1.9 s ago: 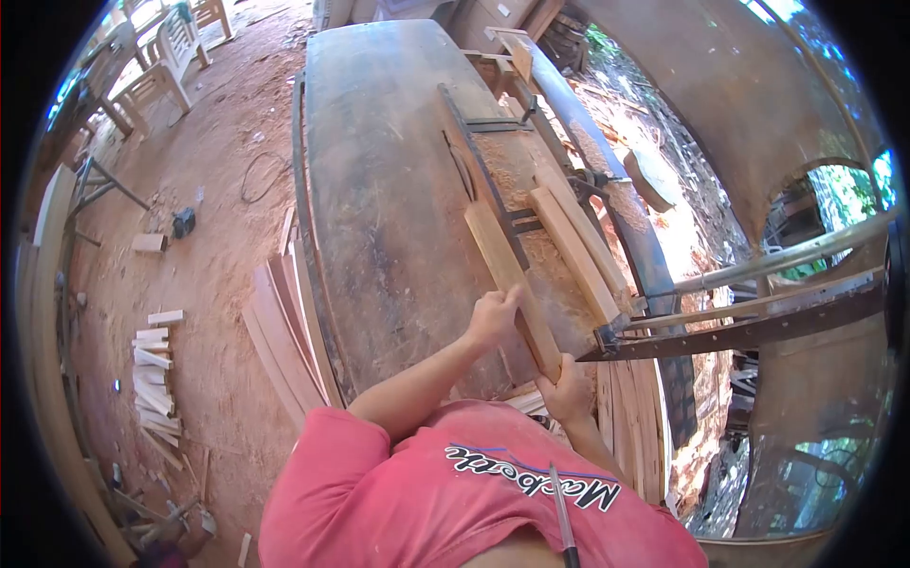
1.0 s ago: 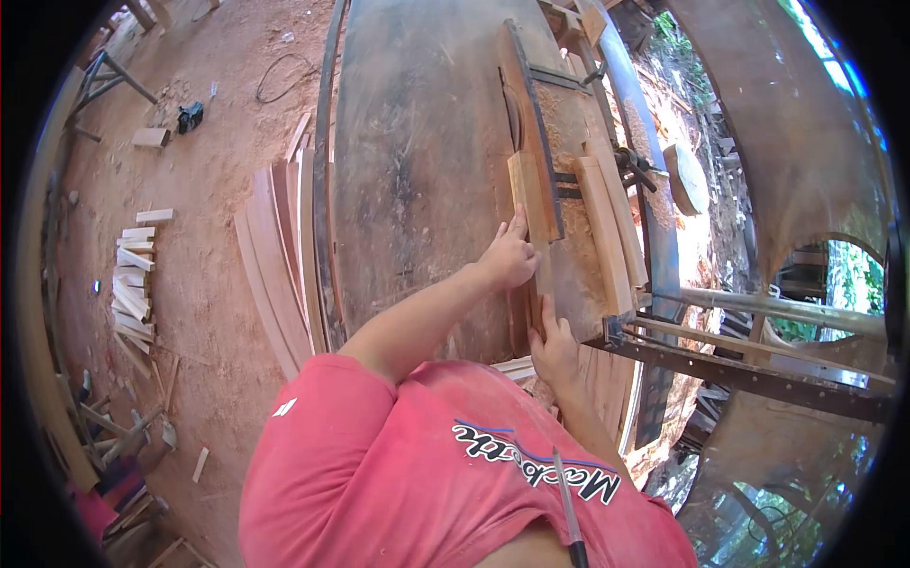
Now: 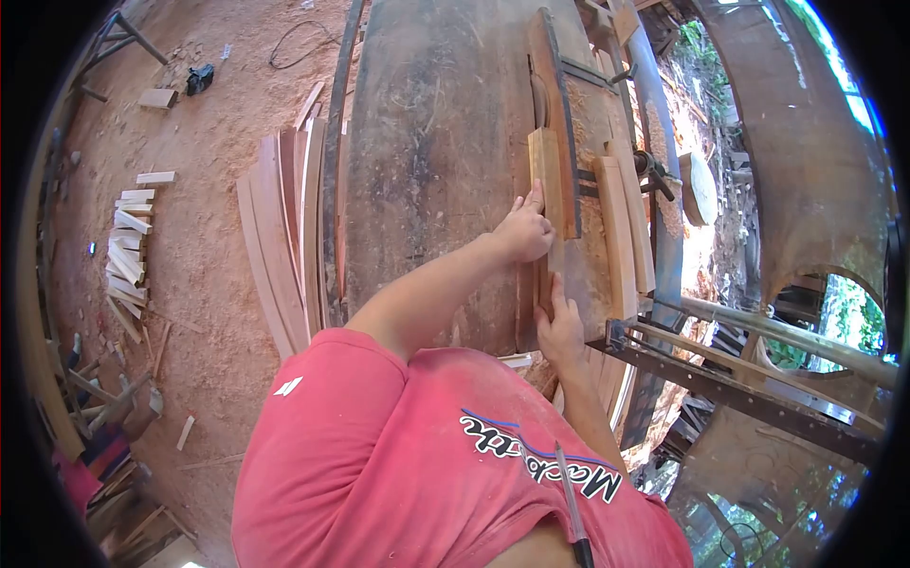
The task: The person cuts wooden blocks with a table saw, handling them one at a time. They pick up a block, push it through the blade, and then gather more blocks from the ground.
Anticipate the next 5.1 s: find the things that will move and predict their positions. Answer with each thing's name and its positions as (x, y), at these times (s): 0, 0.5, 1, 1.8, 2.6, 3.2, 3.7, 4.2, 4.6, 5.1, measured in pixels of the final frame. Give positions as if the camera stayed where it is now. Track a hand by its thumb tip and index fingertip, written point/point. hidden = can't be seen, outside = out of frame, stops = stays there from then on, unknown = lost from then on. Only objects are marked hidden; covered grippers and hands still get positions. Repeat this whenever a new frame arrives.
yellow-brown wooden block: (549, 220) (549, 222) (568, 216) (607, 156) (605, 109) (590, 217) (549, 276) (563, 268) (569, 232) (590, 203)
left hand: (552, 233)/(545, 233) (552, 231)/(543, 231) (562, 215)/(550, 217) (580, 178)/(572, 189) (585, 153)/(585, 163) (563, 217)/(559, 225) (549, 295)/(529, 286) (557, 264)/(544, 264) (564, 228)/(548, 234) (575, 196)/(568, 202)
right hand: (540, 311)/(560, 272) (538, 318)/(559, 281) (574, 309)/(596, 284) (686, 178)/(696, 158) (684, 66)/(691, 60) (620, 300)/(653, 268) (534, 369)/(552, 353) (558, 359)/(581, 337) (575, 324)/(597, 301) (614, 279)/(635, 261)

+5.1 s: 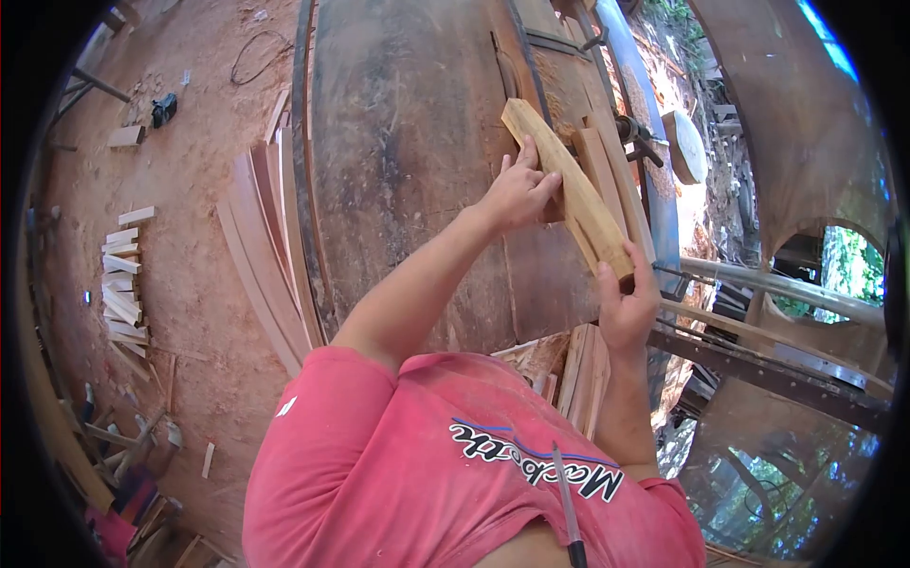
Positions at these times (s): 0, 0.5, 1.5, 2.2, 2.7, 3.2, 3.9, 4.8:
yellow-brown wooden block: (573, 185) (593, 130) (576, 67) (554, 224) (547, 291) (541, 389) (512, 412) (583, 438)
left hand: (556, 178)/(550, 183) (560, 140)/(558, 150) (564, 111)/(561, 122) (544, 203)/(527, 189) (542, 312)/(531, 308) (533, 322)/(537, 307) (527, 325)/(518, 315) (530, 325)/(526, 305)
right hand: (607, 266)/(628, 243) (664, 145)/(677, 129) (638, 3)/(645, 1) (572, 321)/(614, 291) (547, 373)/(560, 352) (529, 449)/(540, 437) (504, 423)/(503, 426) (565, 452)/(590, 449)

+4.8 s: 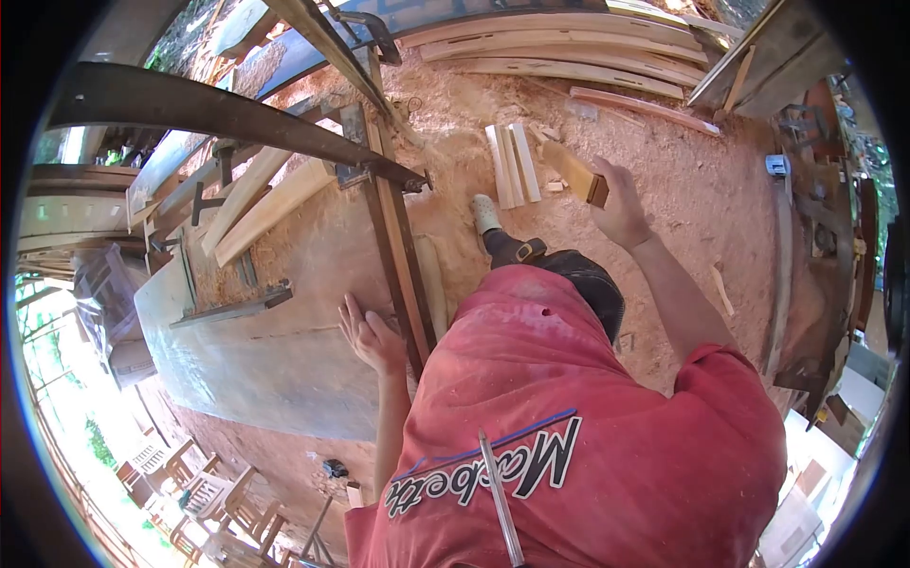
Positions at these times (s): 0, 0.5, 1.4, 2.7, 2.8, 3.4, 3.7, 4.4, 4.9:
yellow-brown wooden block: (573, 172) (555, 184) (477, 187) hidden hidden hidden hidden hidden hidden
pale wooden block: (245, 192) (245, 192) (245, 192) (301, 223) (304, 232) (322, 271) (318, 267) (304, 262) (298, 262)
left hand: (366, 313)/(359, 301) (368, 314)/(360, 303) (322, 228)/(321, 231) (363, 281)/(356, 293) (347, 308)/(342, 306) (300, 324)/(286, 327) (299, 313)/(315, 313) (282, 318)/(294, 314) (275, 318)/(289, 315)
right hand: (598, 197)/(594, 163) (591, 201)/(590, 177) (493, 203)/(497, 194) (331, 290)/(318, 258) (356, 288)/(321, 256) (371, 312)/(334, 283) (377, 309)/(328, 302) (348, 317)/(309, 309) (339, 318)/(302, 310)

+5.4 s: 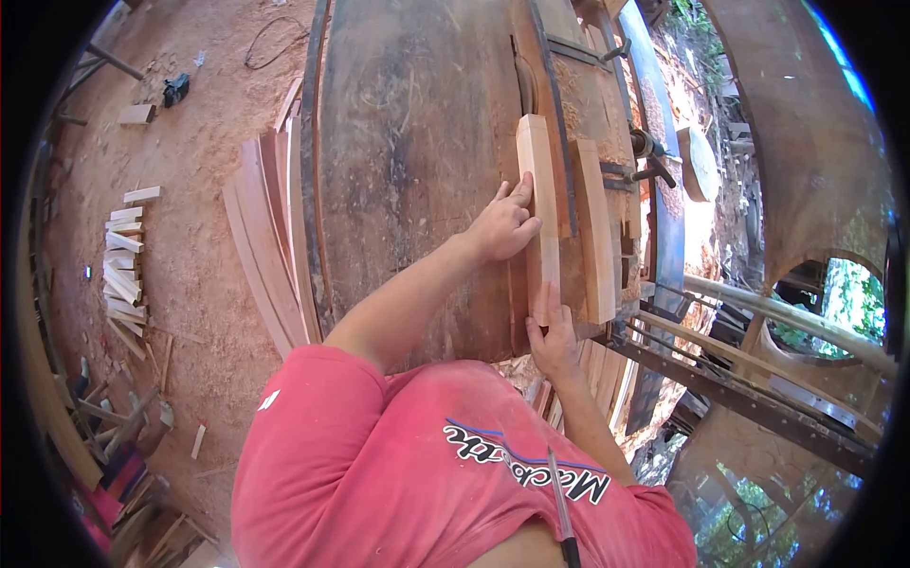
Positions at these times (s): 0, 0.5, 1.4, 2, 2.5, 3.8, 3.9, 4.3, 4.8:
pale wooden block: (542, 216) (545, 215) (608, 171) (622, 142) (626, 116) (557, 266) (565, 285) (582, 259) (541, 262)
left hand: (536, 222)/(520, 228) (537, 218)/(522, 223) (549, 182)/(537, 190) (556, 164)/(544, 177) (563, 151)/(553, 161) (531, 280)/(522, 275) (547, 297)/(548, 287) (603, 275)/(585, 288) (546, 272)/(526, 271)
right hand: (532, 322)/(556, 282) (537, 321)/(563, 288) (667, 240)/(696, 203) (698, 157)/(714, 124) (697, 97)/(705, 76) (558, 366)/(592, 345) (568, 382)/(600, 361) (565, 371)/(596, 343) (539, 360)/(569, 330)

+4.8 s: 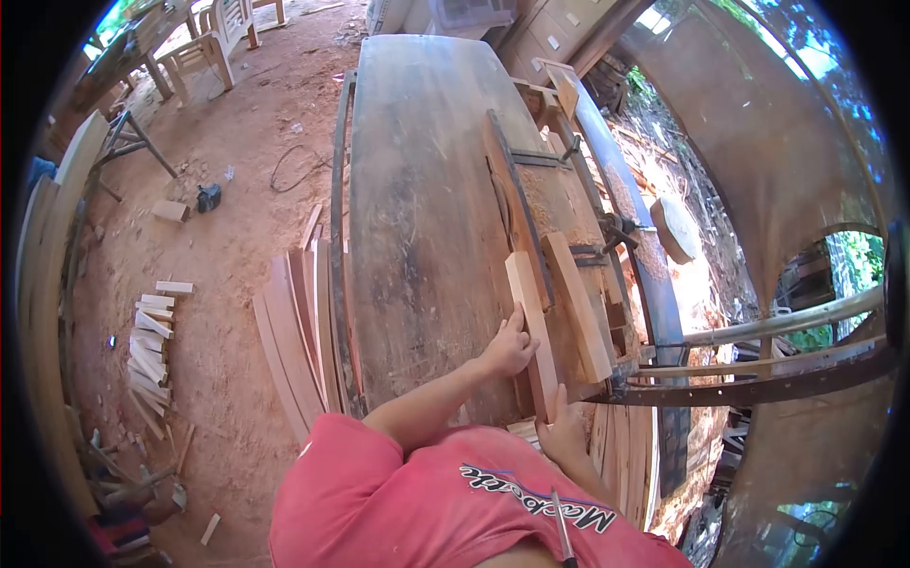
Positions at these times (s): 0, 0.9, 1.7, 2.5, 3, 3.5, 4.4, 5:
pale wooden block: (533, 334) (528, 310) (525, 297) (527, 289) (548, 256) (545, 218) (536, 182) (547, 305)
left hand: (537, 338)/(522, 343) (534, 327)/(528, 328) (529, 312)/(529, 313) (529, 299)/(522, 305) (530, 269)/(524, 280) (528, 250)/(525, 263) (529, 231)/(528, 242) (531, 310)/(532, 314)
right hand: (544, 415)/(566, 384) (538, 394)/(550, 358) (534, 377)/(546, 342) (538, 371)/(550, 338) (591, 286)/(596, 271) (603, 197)/(604, 200) (577, 122)/(581, 134) (575, 377)/(594, 351)

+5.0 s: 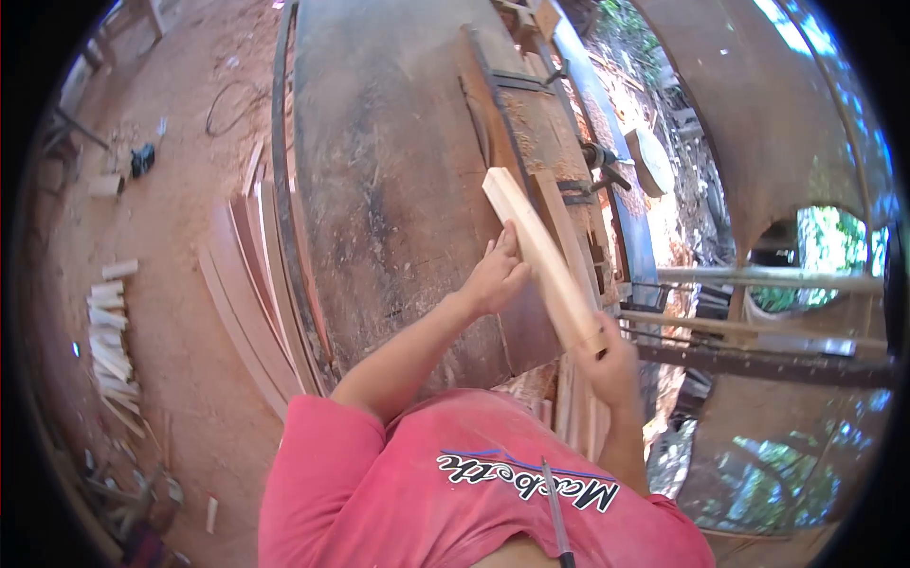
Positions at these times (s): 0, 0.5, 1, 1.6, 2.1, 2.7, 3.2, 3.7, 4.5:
pale wooden block: (545, 261) (522, 301) (526, 339) (567, 416) (511, 459) hidden hidden hidden hidden
pinkish wooden block: (566, 239) (566, 239) (566, 239) (566, 239) (549, 261) (554, 316) (561, 327) (515, 326) (521, 276)
left hand: (528, 267)/(523, 267) (531, 310)/(515, 309) (497, 303)/(497, 298) (569, 376)/(558, 367) (560, 313)/(566, 302) (552, 377)/(560, 369) (506, 304)/(506, 290) (513, 293)/(508, 294) (525, 279)/(509, 285)
right hand: (580, 347)/(597, 315) (530, 379)/(547, 358) (589, 392)/(565, 380) (571, 470)/(583, 451) (515, 469)/(512, 473) (559, 405)/(583, 370) (555, 415)/(585, 382) (570, 395)/(537, 372) (534, 369)/(546, 333)

